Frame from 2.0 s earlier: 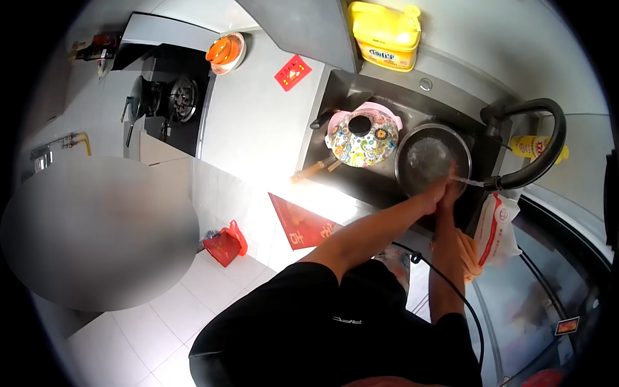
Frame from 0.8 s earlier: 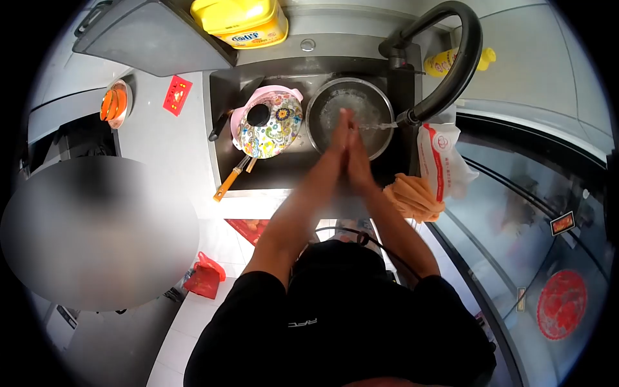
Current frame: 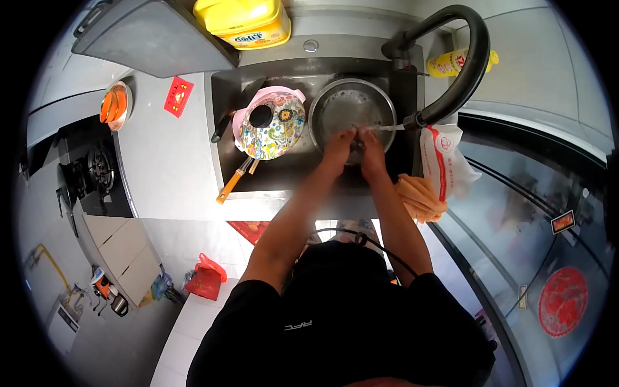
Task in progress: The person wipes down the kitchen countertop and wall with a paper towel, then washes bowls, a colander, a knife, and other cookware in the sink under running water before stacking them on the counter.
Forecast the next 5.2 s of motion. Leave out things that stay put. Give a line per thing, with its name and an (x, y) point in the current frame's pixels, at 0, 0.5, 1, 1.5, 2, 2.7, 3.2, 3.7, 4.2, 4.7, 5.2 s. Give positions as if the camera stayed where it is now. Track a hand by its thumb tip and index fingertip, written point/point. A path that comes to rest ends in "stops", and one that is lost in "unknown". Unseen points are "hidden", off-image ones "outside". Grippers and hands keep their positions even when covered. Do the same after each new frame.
wet gray paper towel: (357, 141) (349, 134) (358, 128) (359, 131) (360, 134) (354, 129) (358, 128) (364, 122) hidden hidden hidden
left hand: (354, 131)/(358, 134) (344, 119)/(350, 123) (352, 118)/(355, 121) (353, 116)/(362, 123) (353, 117)/(359, 123) (353, 123)/(362, 125) (358, 126)/(363, 126) (360, 126)/(361, 131) (359, 137)/(361, 128) (328, 120)/(336, 122) (334, 120)/(339, 121)
right hand: (367, 128)/(357, 125) (359, 130)/(357, 142) (354, 127)/(352, 135) (362, 120)/(362, 129) (359, 131)/(360, 128) (360, 131)/(358, 127) (361, 122)/(361, 117) (366, 109)/(358, 108) (367, 112)/(361, 111) (354, 117)/(358, 114) (352, 125)/(355, 118)

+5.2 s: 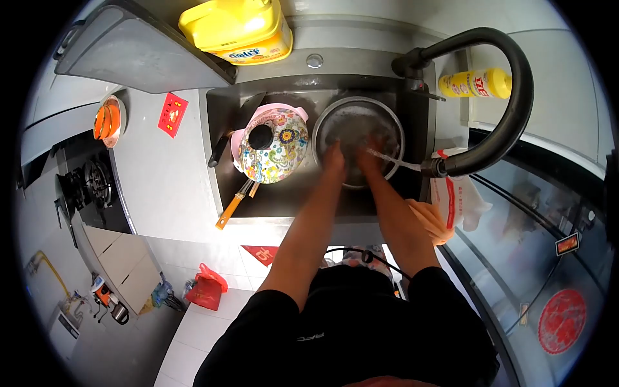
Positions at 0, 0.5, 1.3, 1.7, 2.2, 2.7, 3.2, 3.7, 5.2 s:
wet gray paper towel: hidden (355, 167) hidden hidden hidden (360, 158) (359, 159) (359, 162) (364, 150)
left hand: (338, 139)/(344, 140) (355, 137)/(369, 147) (332, 140)/(333, 143) (336, 145)/(338, 147) (351, 139)/(369, 155) (354, 148)/(358, 151) (337, 157)/(338, 160) (349, 149)/(359, 154) (358, 169)/(350, 159)
right hand: (357, 145)/(360, 137) (363, 144)/(355, 143) (360, 150)/(362, 140) (363, 147)/(361, 140) (353, 150)/(346, 153) (365, 133)/(363, 129) (360, 154)/(359, 147) (360, 167)/(358, 154) (359, 157)/(360, 154)

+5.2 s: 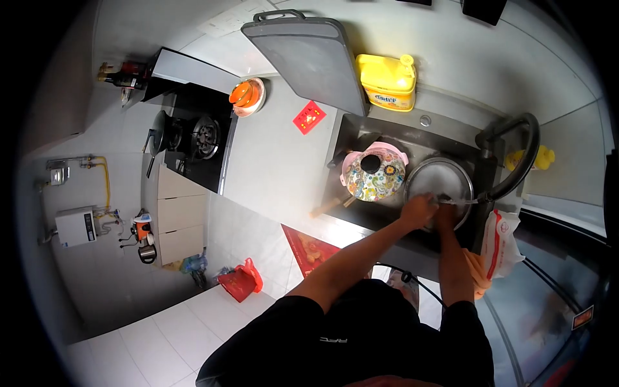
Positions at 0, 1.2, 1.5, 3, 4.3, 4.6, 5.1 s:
wet gray paper towel: (441, 199) (450, 214) hidden (425, 244) (411, 217) (377, 224) (365, 233)
gray cutting board: (308, 62) (308, 62) (308, 62) (310, 86) (203, 207) (203, 201) (230, 186)
left hand: (435, 207)/(431, 199) (427, 184)/(429, 180) (416, 175)/(420, 170) (257, 80)/(249, 69) (169, 250)/(173, 255) (169, 239)/(173, 243) (191, 223)/(194, 224)
right hand: (435, 207)/(436, 206) (451, 211)/(451, 211) (476, 190)/(480, 186) (432, 231)/(427, 239) (414, 206)/(413, 207) (381, 212)/(381, 210) (372, 221)/(375, 219)

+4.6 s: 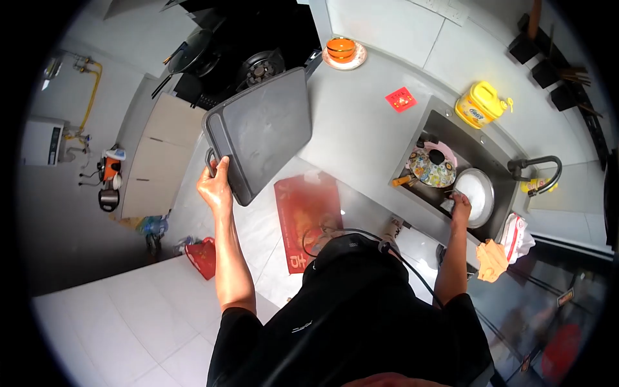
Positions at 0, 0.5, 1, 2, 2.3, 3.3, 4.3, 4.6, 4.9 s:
wet gray paper towel: (449, 203) (446, 207) (458, 178) outside (458, 41) outside (455, 42) (424, 31) (414, 34)
gray cutting board: (261, 133) (283, 130) (296, 137) (306, 136) (305, 137) (306, 135) (306, 135) (305, 135) (309, 129)
left hand: (224, 159)/(224, 167) (240, 153)/(241, 157) (263, 162)/(266, 167) (277, 165)/(278, 171) (276, 164)/(277, 170) (277, 165)/(278, 169) (278, 163)/(279, 172) (276, 164)/(271, 177) (292, 125)/(287, 119)
right hand: (456, 194)/(454, 193) (457, 197)/(457, 197) (464, 172)/(465, 172) outside (466, 38)/(471, 39) outside (465, 39)/(470, 44) (433, 33)/(435, 37) (422, 35)/(421, 39)

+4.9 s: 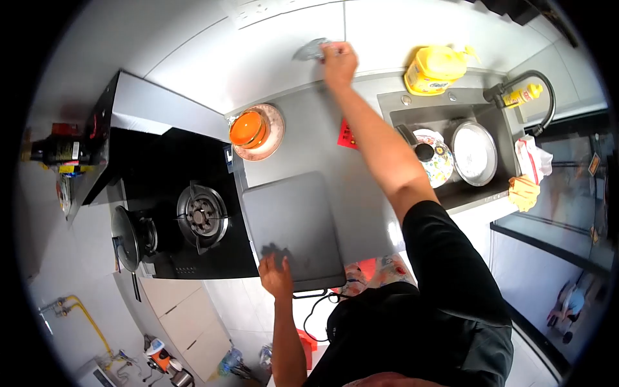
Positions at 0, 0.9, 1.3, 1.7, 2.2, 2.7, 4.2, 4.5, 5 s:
wet gray paper towel: (313, 50) (336, 43) (364, 58) (350, 72) (319, 97) (385, 86) (364, 93) (366, 93) (381, 131)
left hand: (283, 259)/(273, 256) (296, 252)/(278, 244) (295, 249)/(277, 242) (296, 249)/(278, 242) (296, 248)/(278, 241) (295, 248)/(278, 241) (296, 249)/(278, 242) (294, 245)/(281, 240) (355, 155)/(351, 136)
right hand: (323, 44)/(326, 49) (340, 41)/(344, 46) (368, 57)/(370, 58) (346, 72)/(357, 69) (320, 105)/(320, 100) (376, 93)/(379, 81) (359, 103)/(372, 86) (366, 102)/(369, 89) (388, 146)/(380, 133)

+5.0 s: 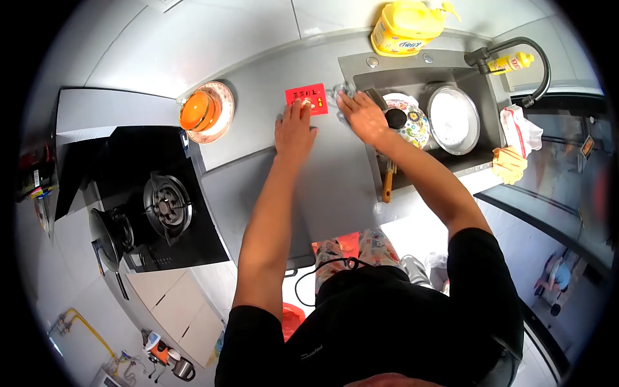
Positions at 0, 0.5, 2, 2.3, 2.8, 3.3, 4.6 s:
wet gray paper towel: (341, 98) (340, 109) (347, 146) (339, 220) (451, 199) (369, 218) (392, 215)
small red envelope: (307, 100) (278, 107) (291, 145) (268, 178) (256, 186) stops
left hand: (313, 127)/(307, 106) (274, 122)/(272, 122) (277, 161)/(278, 157) (266, 197)/(267, 192) (265, 225)/(259, 211) (256, 280)/(254, 279) (258, 274)/(267, 274)
right hand: (350, 114)/(341, 99) (350, 113)/(344, 105) (345, 167)/(350, 147) (342, 238)/(342, 221) (440, 206)/(451, 198) (368, 240)/(375, 223) (388, 242)/(391, 221)

